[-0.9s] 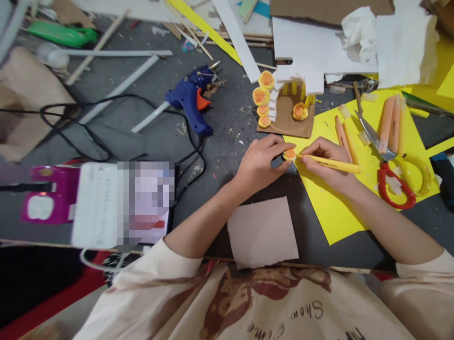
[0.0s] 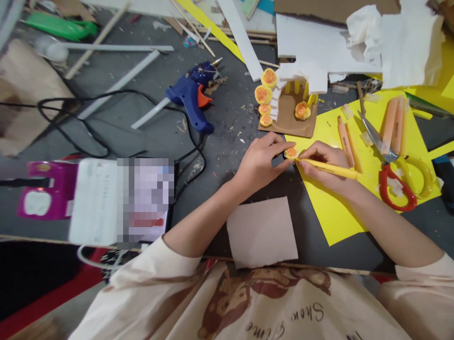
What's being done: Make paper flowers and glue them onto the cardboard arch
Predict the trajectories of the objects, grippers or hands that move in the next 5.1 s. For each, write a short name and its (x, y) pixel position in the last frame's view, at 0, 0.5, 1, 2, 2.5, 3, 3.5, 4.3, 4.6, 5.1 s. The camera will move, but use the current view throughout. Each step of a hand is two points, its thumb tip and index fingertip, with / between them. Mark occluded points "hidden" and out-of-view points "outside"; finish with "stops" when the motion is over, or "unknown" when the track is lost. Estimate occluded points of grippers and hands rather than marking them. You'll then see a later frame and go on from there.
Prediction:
yellow marker pen: (329, 168) (330, 167) (329, 167) (330, 167) (331, 166) (343, 163) (336, 170) (347, 159) (335, 163) (339, 162)
left hand: (288, 157)/(294, 146) (287, 158)/(294, 146) (287, 158)/(294, 146) (286, 159)/(293, 148) (288, 158)/(294, 148) (294, 160)/(293, 150) (291, 162)/(297, 153) (291, 159)/(293, 155) stops
right hand: (298, 165)/(303, 165) (298, 163)/(303, 163) (297, 163)/(301, 164) (297, 163)/(303, 165) (299, 161)/(305, 163) (310, 145)/(303, 153) (299, 155)/(301, 165) (313, 149)/(312, 152) (301, 158)/(310, 160) (303, 155)/(311, 160)

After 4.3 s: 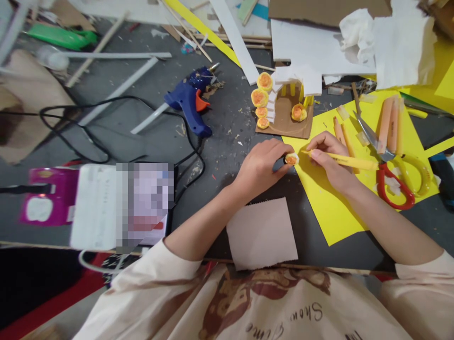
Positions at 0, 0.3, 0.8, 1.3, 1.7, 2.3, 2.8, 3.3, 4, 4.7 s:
yellow marker pen: (343, 160) (332, 163) (336, 163) (332, 163) (337, 163) (338, 162) (342, 162) (341, 162) (334, 164) (336, 164)
right hand: (310, 151)/(309, 153) (298, 160)/(307, 161) (300, 157)/(309, 161) (302, 159)/(308, 161) (302, 158)/(310, 162) (304, 160)/(309, 163) (311, 144)/(303, 154) (309, 144)/(304, 155) (301, 161)/(305, 162) (302, 157)/(309, 161)

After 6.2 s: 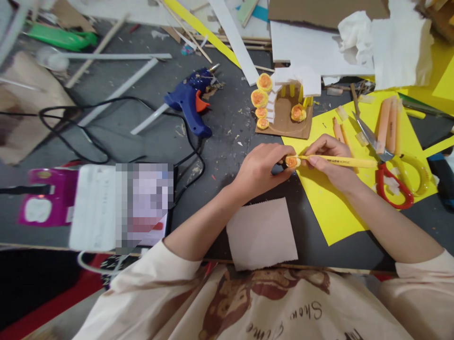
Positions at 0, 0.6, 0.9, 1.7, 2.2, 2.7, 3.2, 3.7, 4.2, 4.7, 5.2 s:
small orange and yellow paper flower: (292, 162) (293, 162) (293, 162) (292, 160) (291, 155) (292, 153) (289, 154) stops
yellow marker pen: (341, 161) (341, 161) (342, 160) (344, 158) (333, 168) (335, 166) (329, 165) stops
left hand: (289, 164)/(293, 159) (288, 164)/(293, 159) (288, 163)/(292, 158) (287, 163)/(293, 157) (292, 163)/(292, 146) (289, 161)/(292, 148) (285, 158)/(288, 152) stops
right hand: (304, 158)/(310, 158) (305, 155)/(310, 156) (304, 155)/(311, 157) (311, 147)/(308, 153) (296, 160)/(291, 153) (297, 156)/(296, 149) (296, 163)/(306, 159) (297, 164)/(307, 163) stops

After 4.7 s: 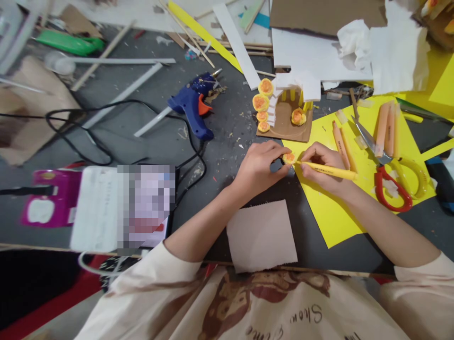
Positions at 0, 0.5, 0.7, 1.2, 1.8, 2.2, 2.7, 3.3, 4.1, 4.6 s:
yellow marker pen: (327, 170) (326, 170) (326, 171) (335, 164) (329, 171) stops
right hand: (296, 168)/(307, 168) (295, 169)/(305, 168) (293, 169)/(305, 168) (304, 155)/(312, 157) (296, 175)/(305, 169) (295, 172)/(304, 168) (294, 170)/(305, 167) (297, 167)/(307, 166) (295, 174)/(304, 168) (295, 173)/(304, 167)

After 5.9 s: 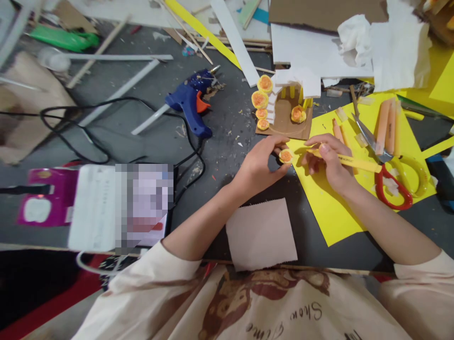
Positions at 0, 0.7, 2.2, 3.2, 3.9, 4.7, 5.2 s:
yellow marker pen: (345, 161) (331, 171) (345, 162) (330, 164) (331, 163) (329, 170) (331, 169)
left hand: (284, 162)/(288, 142) (285, 164)/(293, 144) (284, 160)/(295, 153) (282, 164)/(292, 160) (283, 164)/(292, 160) (292, 163)/(293, 145) (292, 164)/(294, 149)
right hand: (313, 145)/(305, 153) (301, 159)/(300, 162) (314, 150)/(309, 158) (297, 160)/(303, 162) (301, 158)/(307, 161) (293, 163)/(300, 158) (294, 161)/(299, 157)

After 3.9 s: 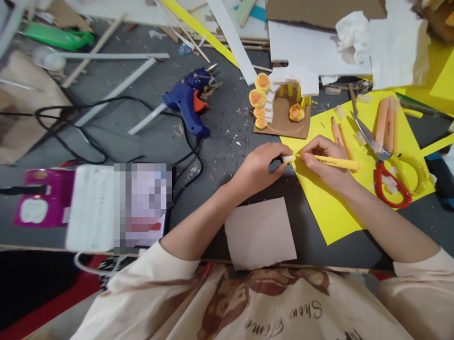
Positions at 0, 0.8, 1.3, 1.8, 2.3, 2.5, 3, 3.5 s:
yellow marker pen: (329, 161) (328, 168) (330, 167) (340, 158) (335, 157) (336, 158) stops
left hand: (282, 162)/(290, 159) (291, 162)/(292, 144) (291, 163)/(293, 148) (287, 160)/(294, 145) (288, 161)/(297, 147) (288, 161)/(297, 147) stops
right hand: (299, 156)/(306, 160) (292, 162)/(298, 156) (292, 160)/(298, 156) (319, 147)/(302, 151) (302, 152)/(305, 154) (303, 154)/(304, 156) (304, 150)/(307, 154) (303, 148)/(307, 153)

